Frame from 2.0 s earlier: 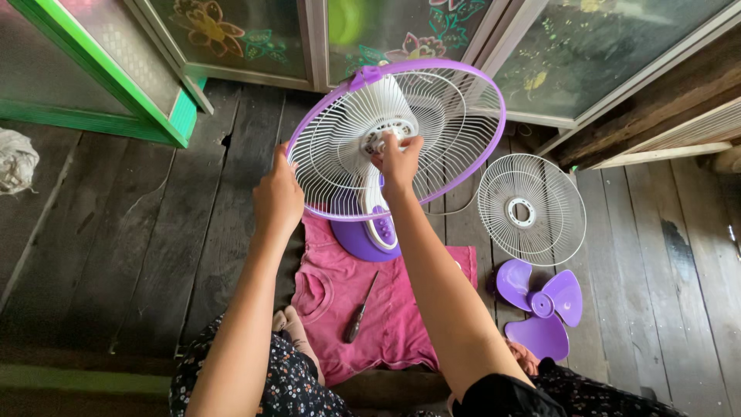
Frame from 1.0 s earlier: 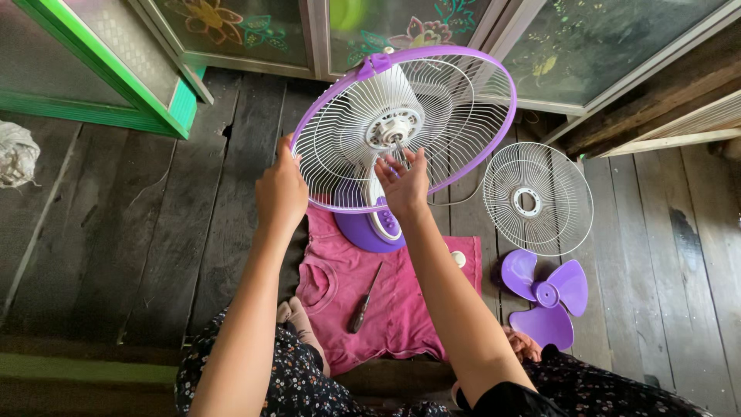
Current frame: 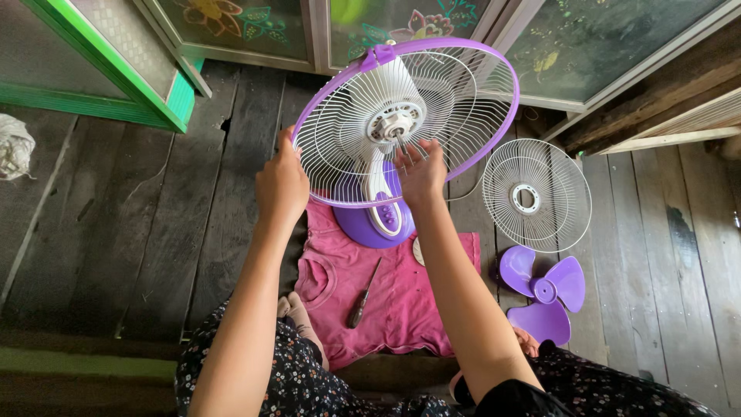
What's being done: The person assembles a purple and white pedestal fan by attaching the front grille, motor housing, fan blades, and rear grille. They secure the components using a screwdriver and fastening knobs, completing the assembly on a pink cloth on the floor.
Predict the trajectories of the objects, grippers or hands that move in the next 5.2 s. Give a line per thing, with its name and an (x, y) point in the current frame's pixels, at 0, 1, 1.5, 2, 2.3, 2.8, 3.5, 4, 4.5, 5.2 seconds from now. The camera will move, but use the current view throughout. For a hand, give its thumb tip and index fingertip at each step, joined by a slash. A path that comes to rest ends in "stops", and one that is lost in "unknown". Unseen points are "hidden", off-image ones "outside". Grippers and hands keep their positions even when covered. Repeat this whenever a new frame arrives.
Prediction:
right hand: (438, 139)/(422, 140) (436, 134)/(427, 135) (428, 131)/(420, 127) (434, 127)/(433, 120) (429, 137)/(402, 136) (433, 122)/(416, 116) (426, 131)/(397, 131) (427, 123)/(411, 120) (427, 136)/(413, 137) (417, 125)/(405, 120)

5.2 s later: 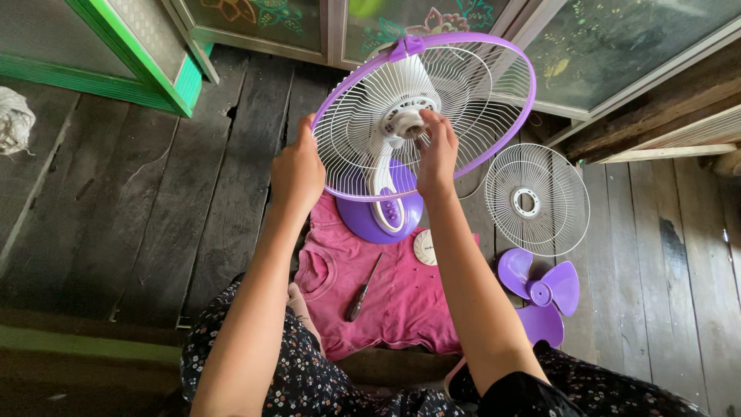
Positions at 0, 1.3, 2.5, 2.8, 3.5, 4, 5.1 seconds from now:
white rear wire grille with slotted hub: (415, 117) (414, 115) (410, 132) stops
purple plastic rim ring: (423, 117) (421, 115) (396, 135) stops
white star-shaped lock nut: (409, 124) (424, 140) (468, 299) (475, 289) (481, 280) (477, 273) (477, 273)
left hand: (312, 144)/(308, 115) (310, 149)/(308, 115) (372, 257)/(367, 249) (395, 289)/(394, 282) (429, 283)/(441, 253) (428, 281)/(438, 254) (424, 275)/(418, 263)
right hand: (435, 120)/(423, 114) (414, 136)/(413, 136) (457, 306)/(460, 304) (465, 297)/(467, 296) (465, 284)/(481, 272) (461, 269)/(470, 257) (460, 296)/(472, 288)

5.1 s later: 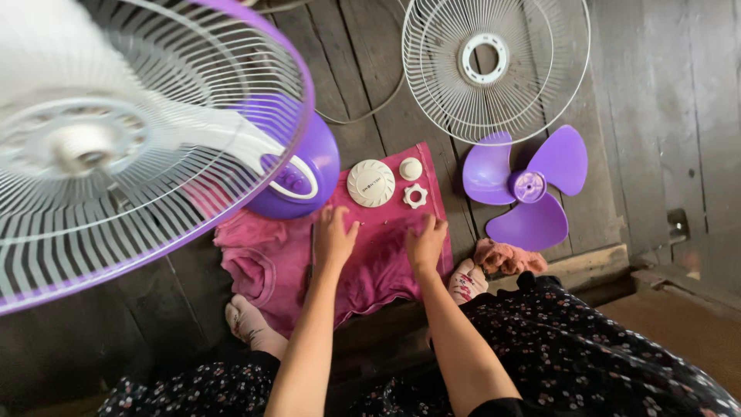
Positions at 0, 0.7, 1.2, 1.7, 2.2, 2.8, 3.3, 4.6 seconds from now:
white rear wire grille with slotted hub: (98, 141) (98, 141) outside outside outside (36, 139) (219, 282) (298, 331)
purple plastic rim ring: (116, 145) (116, 145) outside outside outside (52, 128) (229, 273) (302, 331)
left hand: (356, 224)/(344, 212) (53, 242)/(9, 222) outside outside outside outside outside (163, 283)/(175, 263)
right hand: (410, 229)/(423, 214) (358, 98)/(381, 48) outside outside outside outside (432, 152)/(434, 153) (424, 244)/(416, 236)

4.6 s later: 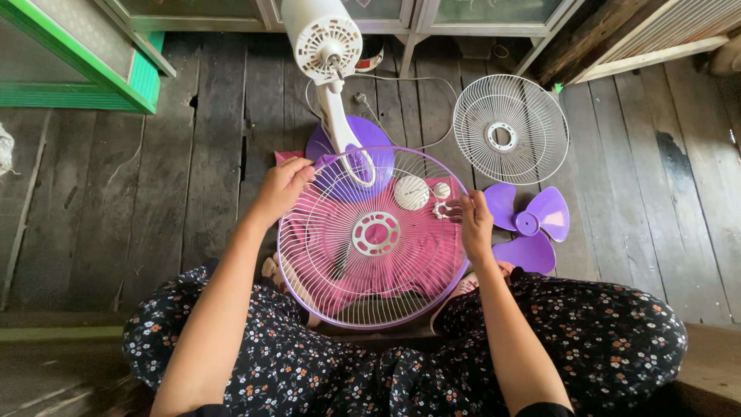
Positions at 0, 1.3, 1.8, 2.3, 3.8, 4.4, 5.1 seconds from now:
white rear wire grille with slotted hub: (375, 234) (398, 183) (396, 208) (378, 217) (395, 223) (381, 223) (363, 204)
purple plastic rim ring: (375, 237) (401, 184) (396, 209) (385, 214) (416, 222) (403, 223) (441, 184)
left hand: (312, 169)/(316, 165) (336, 174)/(342, 186) (342, 196)/(349, 208) (369, 219)/(368, 204) (422, 227)/(410, 211) (405, 225)/(371, 206) (302, 223)/(295, 215)
right hand: (465, 197)/(459, 196) (354, 222)/(346, 203) (358, 245)/(358, 213) (375, 206)/(385, 197) (426, 198)/(430, 198) (420, 197)/(421, 192) (485, 166)/(478, 159)

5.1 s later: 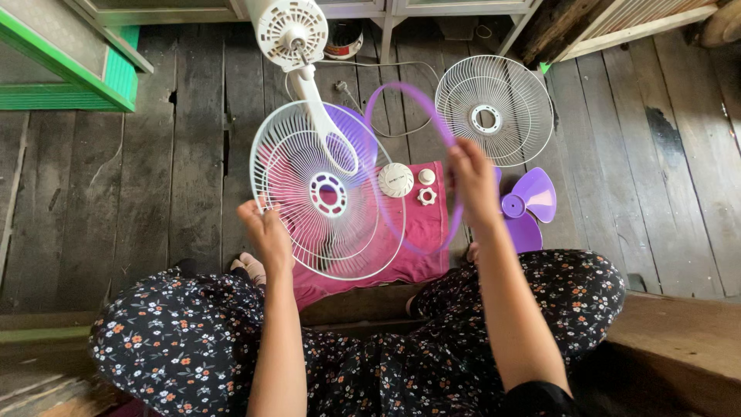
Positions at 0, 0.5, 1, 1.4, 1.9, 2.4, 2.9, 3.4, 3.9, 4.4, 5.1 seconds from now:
white rear wire grille with slotted hub: (328, 192) (394, 176) (417, 106) (394, 99) (399, 106) (390, 113) stops
purple plastic rim ring: (412, 169) (520, 110) (558, 94) (551, 88) (536, 89) (522, 94) (517, 94) (514, 99) (500, 103) (428, 182) (412, 208)
white fan body with purple base: (317, 112) (317, 112) (317, 112) (317, 112) (317, 112) (323, 108) (310, 119) (280, 120) (287, 116) stops
left hand: (272, 213)/(265, 204) (318, 208)/(313, 210) (376, 153)/(363, 150) (368, 151)/(357, 146) (377, 160)/(364, 159) (320, 94)/(292, 87) (298, 107)/(270, 105) (262, 116)/(227, 111) (312, 151)/(311, 156) (342, 183)/(344, 175) (348, 235)/(346, 221)
right hand: (454, 150)/(447, 143) (586, 137)/(582, 123) (587, 133)/(588, 123) (564, 138)/(569, 129) (554, 139)/(560, 128) (544, 143)/(551, 131) (538, 146)/(544, 135) (536, 148)/(541, 138) (498, 162)/(495, 149) (414, 252)/(403, 239) (409, 274)/(411, 275)

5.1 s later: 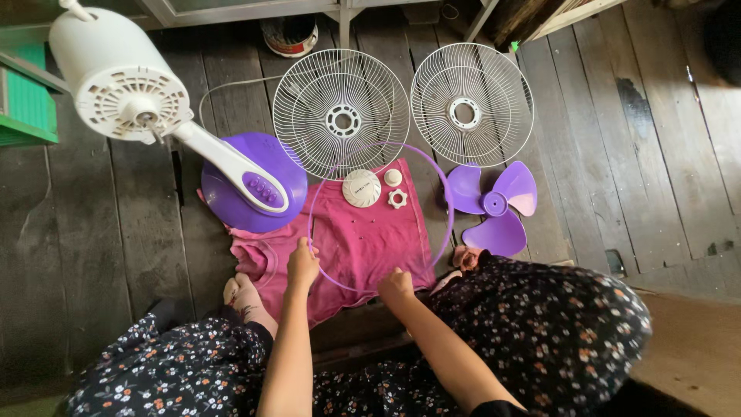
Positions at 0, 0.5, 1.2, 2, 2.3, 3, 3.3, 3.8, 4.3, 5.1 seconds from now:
purple plastic rim ring: (381, 218) (382, 227) (384, 232) (388, 238) (385, 226) (388, 232) stops
white fan body with purple base: (211, 148) (211, 148) (211, 148) (211, 148) (211, 148) (211, 148) (209, 145) (204, 143) (203, 153) (210, 178)
left hand: (315, 256)/(310, 242) (323, 255)/(317, 247) (264, 220)/(256, 215) (359, 325)/(368, 315) (363, 333)/(372, 323) (208, 161)/(156, 155) (199, 137)/(181, 127) (187, 139)/(163, 127) (190, 152)/(174, 149) (191, 179)/(172, 169)
right hand: (385, 288)/(387, 287) (385, 293)/(386, 294) (393, 283)/(388, 279) (401, 301)/(401, 302) (400, 292)/(399, 293) (400, 272)/(400, 262) (407, 252)/(411, 242) (419, 224)/(417, 217) (402, 188)/(397, 179) (407, 205)/(404, 192)

